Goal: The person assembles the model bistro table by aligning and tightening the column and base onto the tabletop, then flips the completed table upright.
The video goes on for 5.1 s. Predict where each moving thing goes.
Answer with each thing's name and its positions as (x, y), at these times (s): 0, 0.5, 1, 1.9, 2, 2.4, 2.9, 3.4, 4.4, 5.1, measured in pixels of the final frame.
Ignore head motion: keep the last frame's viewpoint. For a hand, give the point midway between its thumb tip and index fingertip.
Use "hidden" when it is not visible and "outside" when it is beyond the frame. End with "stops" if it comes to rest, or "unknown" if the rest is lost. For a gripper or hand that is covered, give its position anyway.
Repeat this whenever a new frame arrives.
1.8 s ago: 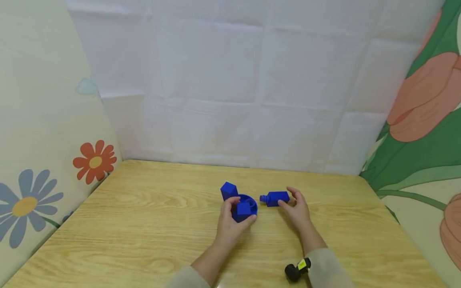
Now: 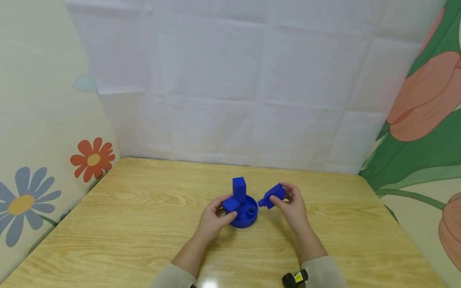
blue square leg with threaded tip: (273, 196) (265, 197) (258, 199) (256, 200) (255, 200) (256, 200) (255, 199) (257, 200) (260, 201) (261, 203)
right hand: (260, 189) (248, 190) (241, 192) (238, 194) (239, 193) (242, 192) (241, 191) (245, 190) (248, 194) (249, 196)

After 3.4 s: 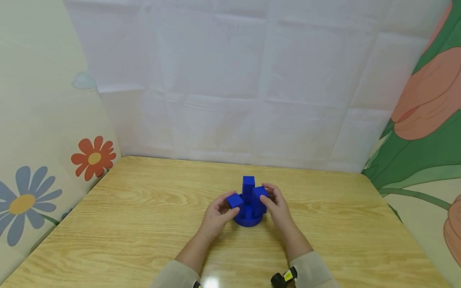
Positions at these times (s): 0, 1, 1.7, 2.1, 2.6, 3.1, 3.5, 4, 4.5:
right hand: (247, 189) (250, 193) (251, 195) (255, 197) (251, 199) (250, 200) (251, 201) (243, 199) (239, 197)

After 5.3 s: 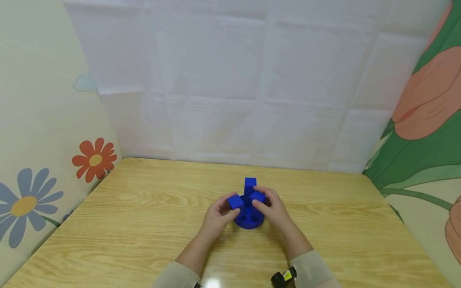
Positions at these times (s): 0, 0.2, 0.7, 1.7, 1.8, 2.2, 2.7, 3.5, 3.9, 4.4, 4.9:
right hand: (239, 193) (240, 193) (247, 193) (254, 199) (254, 200) (252, 203) (250, 201) (248, 201) (246, 204) (244, 207) (247, 203)

